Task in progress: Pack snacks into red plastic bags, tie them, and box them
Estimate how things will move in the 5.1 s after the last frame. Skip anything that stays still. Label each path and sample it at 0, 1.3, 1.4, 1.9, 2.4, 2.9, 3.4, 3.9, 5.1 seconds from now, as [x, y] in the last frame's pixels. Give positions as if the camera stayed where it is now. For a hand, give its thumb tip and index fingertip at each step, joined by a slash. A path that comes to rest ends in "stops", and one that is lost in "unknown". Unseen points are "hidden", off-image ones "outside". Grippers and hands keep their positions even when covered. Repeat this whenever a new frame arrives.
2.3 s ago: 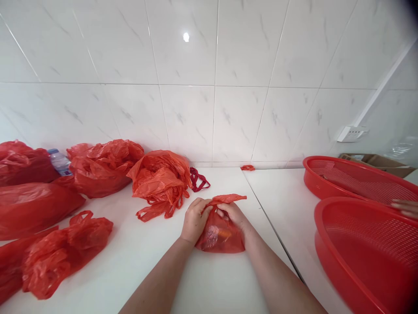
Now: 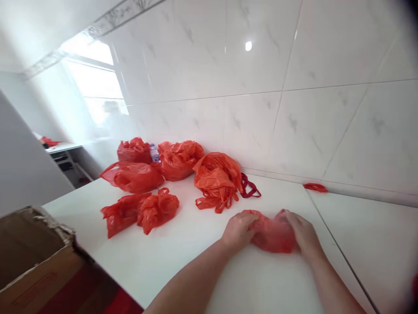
red plastic bag of snacks: [273, 233] [155, 203] stops
red plastic bag: hidden hidden hidden hidden hidden [219, 173] [260, 203] [258, 205] [258, 207]
right hand: [284, 212]/[280, 219] [278, 214]/[276, 220] [278, 214]/[276, 220] [278, 214]/[277, 221] [277, 214]/[278, 223] [279, 213]/[278, 221] [272, 210]/[262, 211] [277, 210]/[273, 211] [286, 209]/[284, 208]

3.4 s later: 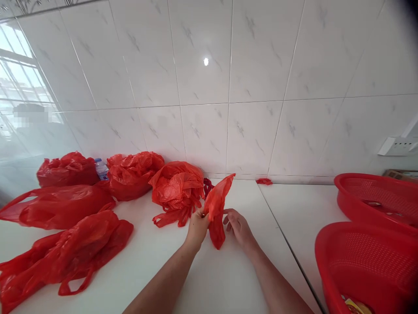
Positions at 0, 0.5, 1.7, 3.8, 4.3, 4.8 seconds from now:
red plastic bag: [217, 208] [217, 210] [217, 212] [223, 229] [231, 239] [234, 241]
left hand: [216, 213]/[215, 216] [206, 213]/[211, 211] [203, 213]/[209, 207] [205, 229]/[215, 210] [215, 245]/[219, 226] unknown
right hand: [228, 212]/[222, 215] [233, 211]/[231, 213] [240, 208]/[239, 208] [234, 244]/[231, 228] [245, 212]/[246, 230] [243, 215]/[247, 227]

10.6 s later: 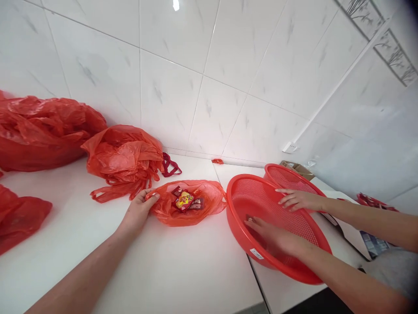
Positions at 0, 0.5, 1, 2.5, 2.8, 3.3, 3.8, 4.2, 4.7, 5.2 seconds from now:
small red snack packet: [250, 221] [256, 212] [210, 183] [195, 208] [195, 208] [195, 208] [195, 208] hidden hidden hidden
right hand: [287, 197]/[290, 202] [266, 219]/[263, 215] [210, 190]/[207, 182] [217, 190]/[223, 177] [213, 201]/[204, 198] [209, 214]/[209, 213] [219, 196]/[216, 191] [198, 202]/[198, 202] [199, 196]/[200, 199] [187, 201]/[190, 201]

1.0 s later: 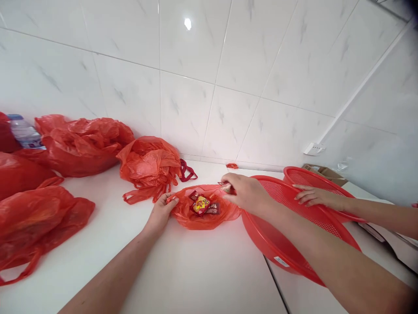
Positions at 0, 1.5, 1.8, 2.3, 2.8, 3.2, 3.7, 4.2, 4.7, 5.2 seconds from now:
red plastic bag: [204, 208] [204, 207] [202, 208] [204, 207] [206, 206] [202, 207] [202, 206] [200, 208] [213, 194] [223, 177]
small red snack packet: [226, 187] [212, 211] [212, 211] [212, 211] [212, 211] hidden hidden hidden hidden hidden
left hand: [179, 198]/[177, 196] [178, 197]/[177, 197] [177, 197]/[176, 196] [178, 197]/[177, 196] [178, 197]/[177, 196] [179, 197]/[177, 196] [178, 197]/[177, 196] [178, 197]/[177, 196] [182, 178]/[179, 170] [184, 130]/[188, 130]
right hand: [226, 194]/[223, 186] [233, 194]/[239, 181] [230, 206]/[221, 202] [226, 218]/[226, 217] [235, 200]/[232, 195] [215, 206]/[215, 206] [215, 200]/[217, 203] [204, 205]/[207, 205] [253, 164]/[247, 158] [271, 149]/[266, 142]

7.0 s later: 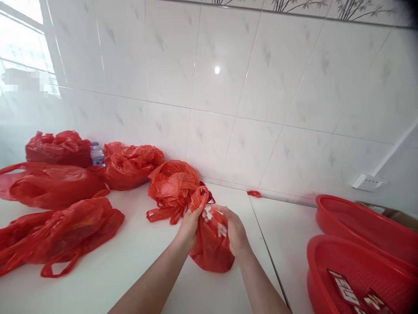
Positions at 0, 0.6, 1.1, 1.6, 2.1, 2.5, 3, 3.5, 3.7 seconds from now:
red plastic bag: [211, 242] [213, 249] [214, 247] [218, 246] [218, 239] [219, 248] [106, 249] [105, 246] [105, 240]
left hand: [205, 205]/[206, 210] [214, 224]/[215, 216] [204, 217]/[204, 225] [213, 227]/[211, 231] [207, 220]/[203, 212] [214, 247]/[218, 234] [117, 231]/[109, 202] [110, 240]/[102, 237] [108, 237]/[107, 238]
right hand: [227, 207]/[213, 207] [217, 216]/[215, 224] [214, 228]/[211, 217] [224, 225]/[219, 215] [243, 216]/[240, 215] [232, 222]/[228, 225] [228, 224]/[227, 223] stops

